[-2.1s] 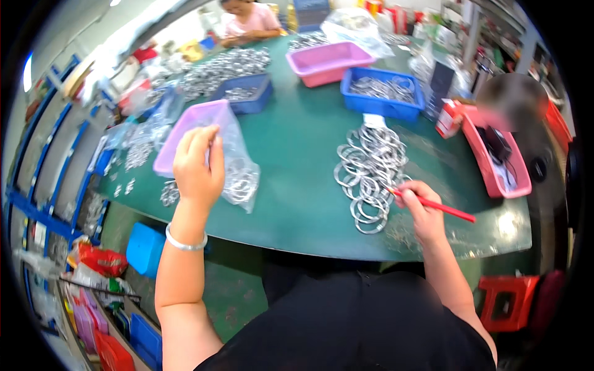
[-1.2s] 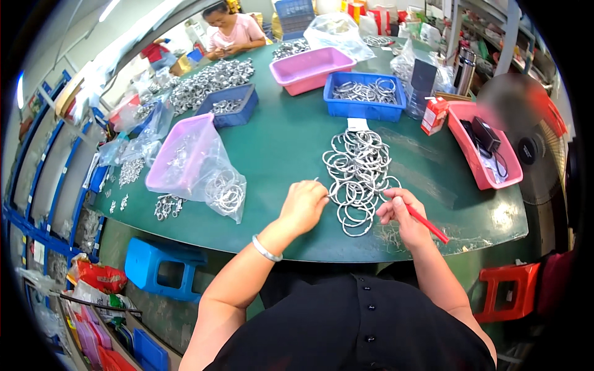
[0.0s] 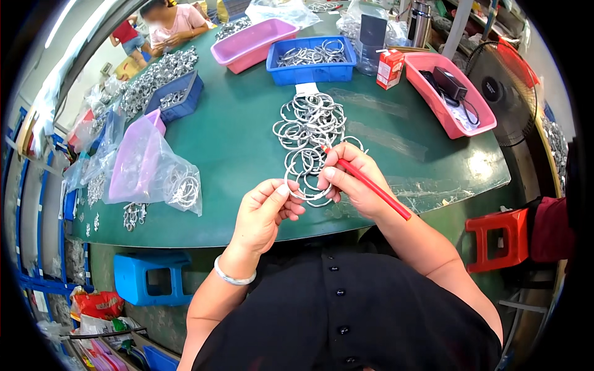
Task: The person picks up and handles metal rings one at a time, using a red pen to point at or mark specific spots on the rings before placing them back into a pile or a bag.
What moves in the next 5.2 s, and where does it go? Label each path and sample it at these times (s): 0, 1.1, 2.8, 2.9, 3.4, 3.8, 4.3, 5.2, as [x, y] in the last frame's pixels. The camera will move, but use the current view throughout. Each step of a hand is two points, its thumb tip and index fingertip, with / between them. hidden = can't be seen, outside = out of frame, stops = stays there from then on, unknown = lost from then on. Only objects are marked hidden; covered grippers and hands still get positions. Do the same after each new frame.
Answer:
red marking pencil: [368, 183] [367, 191] [372, 197] [371, 197] [375, 169] [363, 175] [365, 174] [359, 181]
silver hinged metal ring: [308, 181] [308, 179] [320, 189] [319, 188] [296, 181] [296, 182] [295, 182] [290, 180]
left hand: [282, 185]/[295, 185] [286, 187]/[295, 185] [304, 205]/[303, 196] [303, 204]/[302, 195] [273, 180]/[281, 184] [274, 184]/[283, 187] [274, 185]/[283, 187] [264, 185]/[276, 187]
right hand: [328, 169]/[330, 166] [329, 176]/[333, 167] [330, 179]/[338, 165] [330, 179]/[337, 165] [335, 178]/[326, 171] [310, 195]/[318, 191] [312, 190]/[319, 187] [320, 168]/[316, 152]

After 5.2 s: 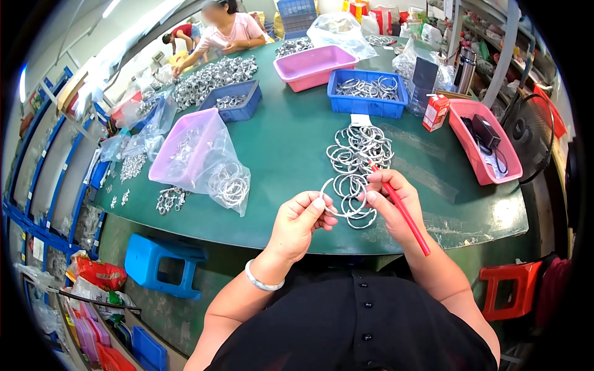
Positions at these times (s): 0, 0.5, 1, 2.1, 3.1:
red marking pencil: [401, 209] [398, 205] [398, 200] [394, 197] [369, 229]
silver hinged metal ring: [343, 198] [339, 198] [336, 194] [330, 193] [307, 211]
left hand: [320, 197]/[329, 201] [315, 198]/[325, 201] [312, 195]/[322, 198] [304, 192]/[314, 194] [300, 200]/[312, 194]
right hand: [371, 192]/[370, 177] [365, 190]/[366, 178] [364, 187]/[363, 174] [357, 182]/[356, 174] [334, 226]/[340, 199]

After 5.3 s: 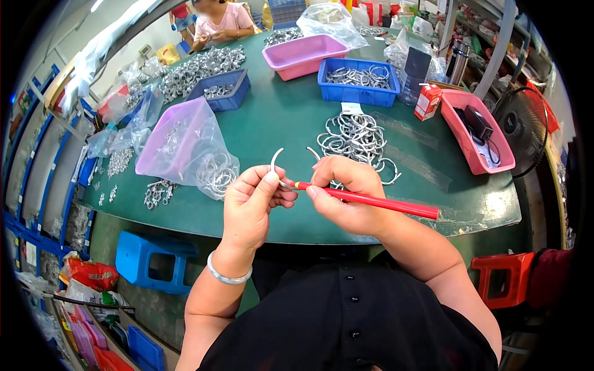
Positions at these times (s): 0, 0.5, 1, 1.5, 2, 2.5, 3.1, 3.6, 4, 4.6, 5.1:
red marking pencil: [366, 199] [366, 199] [398, 190] [406, 174] [328, 189] [331, 184] [352, 130] [337, 191] [355, 206] [386, 159] [359, 229]
silver hinged metal ring: [294, 168] [295, 169] [135, 123] hidden hidden hidden hidden hidden hidden hidden hidden
silver hinged metal ring: hidden hidden hidden hidden hidden hidden [355, 155] [301, 184] [331, 173] [338, 168] [325, 177]
left hand: [272, 173]/[282, 173] [272, 173]/[282, 174] [142, 139]/[146, 134] [153, 160]/[151, 148] [239, 234]/[239, 228] [255, 243]/[256, 237] [269, 234]/[273, 230] [275, 188]/[292, 195] [308, 178]/[316, 181] [321, 176]/[327, 177] [314, 178]/[324, 170]
right hand: [313, 191]/[322, 187] [315, 190]/[321, 187] [362, 176]/[363, 172] [378, 160]/[375, 158] [345, 181]/[342, 181] [349, 186]/[344, 183] [345, 151]/[347, 147] [322, 175]/[323, 172] [361, 182]/[357, 176] [360, 174]/[361, 166] [351, 199]/[352, 187]

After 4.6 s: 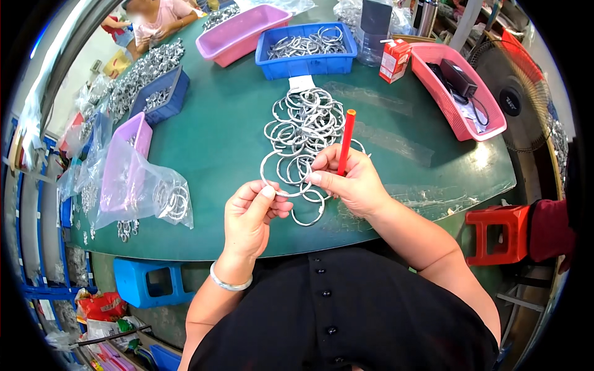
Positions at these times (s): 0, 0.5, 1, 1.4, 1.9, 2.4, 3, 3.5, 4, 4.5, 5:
red marking pencil: [345, 151] [316, 254] [299, 267] [314, 260] [347, 227] [373, 178] [355, 189] [361, 184] [360, 189] [365, 187] [367, 179]
silver hinged metal ring: [285, 173] [269, 191] [260, 202] [261, 199] [288, 210] [280, 186] stops
left hand: [267, 186]/[275, 185] [259, 192]/[270, 177] [262, 196]/[275, 187] [252, 197]/[265, 187] [267, 212]/[266, 204] [260, 193]/[270, 197] [260, 195]/[270, 199] [262, 193]/[273, 200] [266, 196]/[275, 200] [263, 193]/[272, 198] [261, 193]/[270, 198]
right hand: [313, 176]/[314, 165] [304, 214]/[300, 206] [287, 231]/[278, 222] [299, 222]/[290, 211] [312, 203]/[310, 182] [392, 163]/[329, 182] [308, 207]/[316, 201] [308, 201]/[325, 198] [305, 207]/[321, 204] [311, 204]/[326, 202] [314, 188]/[324, 189]

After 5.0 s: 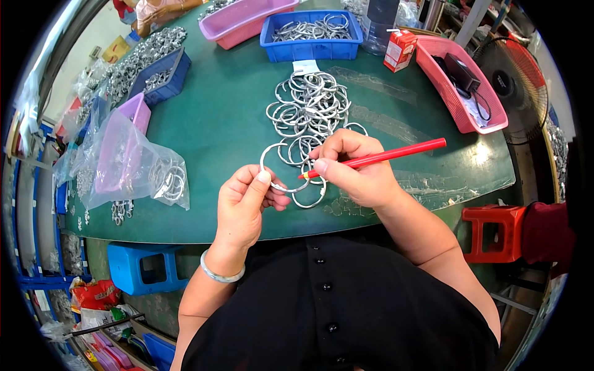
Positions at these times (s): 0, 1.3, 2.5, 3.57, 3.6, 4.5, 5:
red marking pencil: [373, 159] [359, 195] [343, 210] [335, 214] [338, 212] [363, 170] [345, 209]
silver hinged metal ring: [285, 167] [277, 177] hidden hidden hidden hidden hidden
silver hinged metal ring: [309, 191] [309, 191] [309, 193] [280, 189] [282, 189] [285, 180] [280, 188]
left hand: [262, 171]/[272, 176] [264, 180]/[269, 166] [95, 153]/[93, 148] [275, 185]/[275, 174] [273, 185]/[272, 172] [258, 177]/[258, 157] [265, 189]/[263, 164]
right hand: [318, 166]/[329, 167] [313, 181]/[312, 162] [324, 204]/[313, 194] [308, 197]/[295, 189] [309, 194]/[298, 185] [315, 167]/[311, 154] [309, 190]/[307, 185]

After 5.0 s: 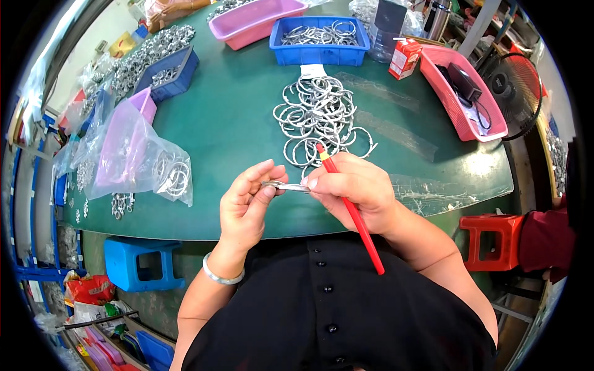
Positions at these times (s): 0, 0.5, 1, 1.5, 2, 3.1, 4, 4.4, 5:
red marking pencil: [351, 208] [342, 211] [363, 195] [370, 186] [370, 179] [384, 172] [377, 184] [379, 176] [380, 187]
silver hinged metal ring: [287, 186] [283, 187] [292, 180] [314, 182] [310, 176] [290, 175] stops
left hand: [271, 187]/[270, 162] [277, 186]/[275, 162] [272, 185]/[277, 173] [298, 201]/[294, 189] [301, 192]/[301, 177] [276, 180]/[285, 189] [276, 183]/[283, 193] unknown
right hand: [315, 189]/[316, 183] [307, 193]/[306, 185] [324, 181]/[324, 167] [331, 174]/[334, 154] [325, 178]/[323, 157] [338, 174]/[327, 170] [318, 196]/[324, 193] [325, 184]/[326, 185] [321, 199]/[326, 196]

